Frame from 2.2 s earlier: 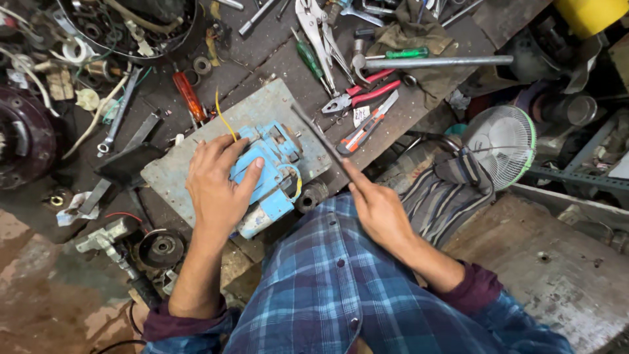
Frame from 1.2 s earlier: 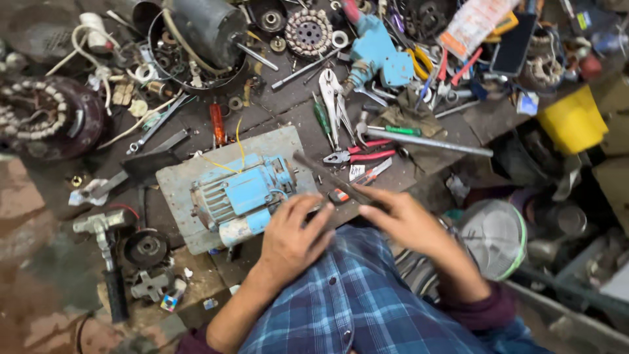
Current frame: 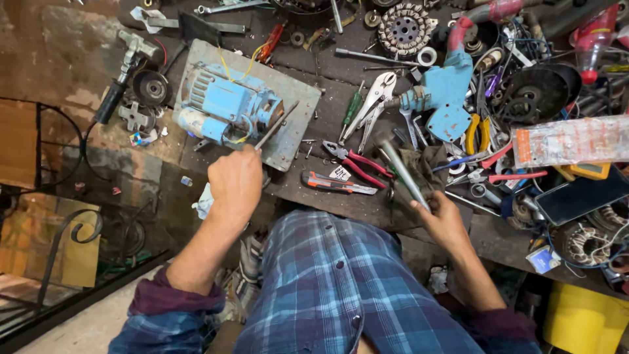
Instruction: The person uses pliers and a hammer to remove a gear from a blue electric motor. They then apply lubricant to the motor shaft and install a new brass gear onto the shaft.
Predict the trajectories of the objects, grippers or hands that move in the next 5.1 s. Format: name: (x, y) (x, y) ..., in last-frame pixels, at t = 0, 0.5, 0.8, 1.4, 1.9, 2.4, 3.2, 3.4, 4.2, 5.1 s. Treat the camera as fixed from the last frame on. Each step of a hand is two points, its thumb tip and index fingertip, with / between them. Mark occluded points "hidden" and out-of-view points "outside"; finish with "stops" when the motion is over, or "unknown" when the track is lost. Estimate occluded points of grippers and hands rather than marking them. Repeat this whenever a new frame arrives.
flat metal file: (273, 129) (268, 137) (264, 138) (263, 141) (260, 139) (245, 153) (268, 152) (266, 158) (268, 153) (267, 152)
claw hammer with steel handle: (406, 178) (326, 146) (320, 146) (322, 140) (322, 141) (373, 146) (336, 151) (320, 152) (325, 149) (327, 151)
left hand: (260, 152)/(249, 164) (259, 152)/(249, 164) (258, 152)/(248, 165) (253, 156)/(249, 167) (252, 158)/(245, 170) (233, 194)/(223, 211) (261, 184)/(253, 198) stops
right hand: (412, 202)/(421, 200) (342, 172)/(345, 161) (338, 171)/(339, 162) (340, 161)/(342, 165) (343, 164)/(346, 164) (380, 171)/(376, 175) (354, 181)/(352, 167) (339, 175)/(340, 161) (344, 175)/(345, 162) (345, 175)/(346, 162)

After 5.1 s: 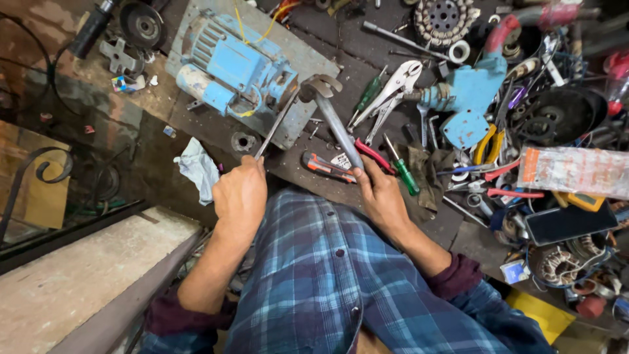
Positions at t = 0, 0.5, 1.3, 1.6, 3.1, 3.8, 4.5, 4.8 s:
flat metal file: (275, 126) (278, 128) (279, 124) (277, 131) (220, 14) (254, 99) (237, 128) (268, 138)
claw hammer with steel handle: (344, 141) (354, 139) (362, 130) (379, 131) (431, 159) stops
left hand: (262, 160)/(250, 173) (263, 162)/(250, 175) (262, 162)/(250, 175) (262, 161)/(248, 175) (201, 72)/(231, 86) (242, 147)/(248, 162) (229, 173)/(235, 185) (248, 179)/(243, 181)
right hand: (356, 169)/(358, 155) (362, 170)/(364, 152) (368, 167)/(370, 152) (383, 164)/(381, 158) (390, 180)/(413, 167) (351, 109)/(339, 124) (329, 100)/(327, 112) (329, 111)/(323, 124)

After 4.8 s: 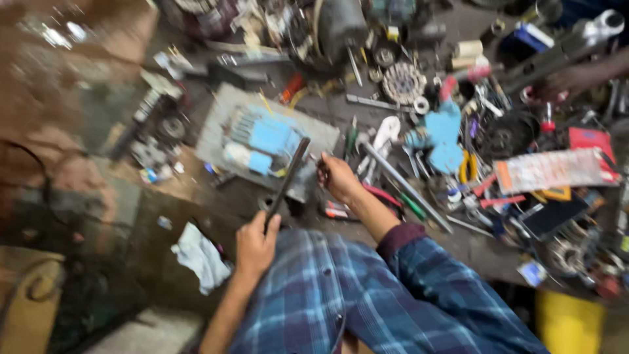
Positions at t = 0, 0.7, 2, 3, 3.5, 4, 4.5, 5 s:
flat metal file: (287, 181) (293, 192) (296, 193) (294, 176) (294, 177) (293, 172) stops
claw hammer with steel handle: (401, 181) (401, 181) (401, 181) (401, 181) (391, 176) (375, 162) (347, 174) (349, 173)
left hand: (277, 217)/(271, 222) (283, 211)/(277, 212) (279, 221)/(272, 225) (290, 208)/(291, 226) (289, 203)/(289, 221) (286, 195)/(285, 215) stops
right hand: (326, 156)/(323, 167) (357, 191)/(357, 194) (316, 160)/(317, 162) (302, 179)/(302, 181) (379, 176)/(387, 168) (375, 168)/(380, 179) (346, 175)/(354, 183) (350, 176)/(355, 182)

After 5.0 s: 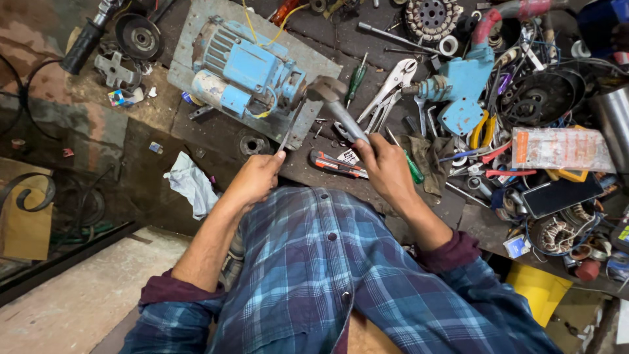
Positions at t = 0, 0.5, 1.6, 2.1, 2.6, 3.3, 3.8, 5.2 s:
right hand: (360, 142)/(365, 149) (356, 143)/(366, 152) (360, 140)/(367, 152) (356, 140)/(362, 150) (366, 142)/(370, 152) (369, 148)/(373, 161) (365, 152)/(369, 166) (360, 152)/(364, 158)

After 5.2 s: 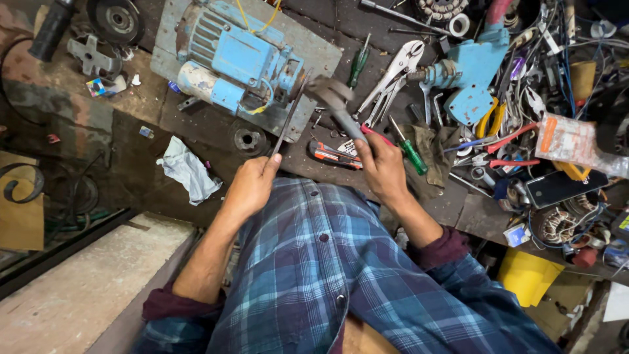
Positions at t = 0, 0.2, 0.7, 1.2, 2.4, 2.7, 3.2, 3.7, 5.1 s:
flat metal file: (289, 120) (294, 115) (311, 143) (294, 159) (290, 160) (296, 158) (287, 160) (287, 160) (350, 157)
claw hammer with steel handle: (360, 139) (361, 144) (380, 135) (387, 136) stops
small thin metal pin: hidden hidden hidden hidden (345, 130) (344, 113) (327, 101) (319, 97) hidden
left hand: (278, 155)/(268, 179) (280, 152)/(270, 173) (284, 183)/(269, 196) (270, 208)/(265, 220) (265, 201)/(258, 210) (268, 199)/(257, 210) (264, 199)/(250, 212) (265, 200)/(253, 213) (332, 183)/(320, 169)
right hand: (359, 144)/(364, 150) (359, 150)/(364, 156) (375, 138)/(384, 140) (319, 127)/(319, 90) (350, 141)/(350, 131) (343, 122)/(345, 112) (332, 105)/(332, 93) (322, 101)/(317, 106) (361, 135)/(339, 137)

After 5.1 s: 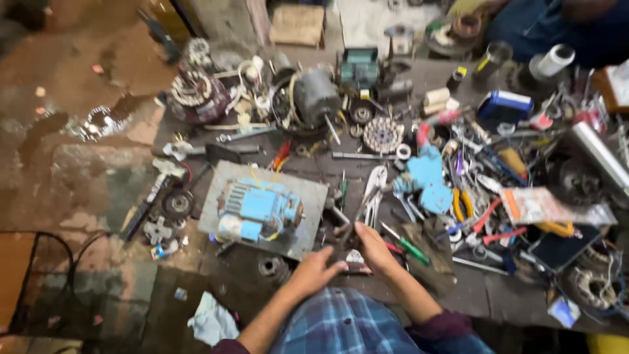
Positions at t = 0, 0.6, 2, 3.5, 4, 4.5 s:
flat metal file: (347, 234) (382, 203) (375, 206) stops
left hand: (343, 263)/(333, 257) (267, 222)/(267, 223) (240, 232)/(244, 235) (283, 201)/(260, 187) (282, 200)/(258, 188) (285, 205)/(263, 192)
right hand: (357, 225)/(342, 231) (367, 225)/(375, 226) (315, 202)/(318, 216) (306, 209)/(310, 203) (309, 207)/(309, 219) (369, 245)/(368, 253)

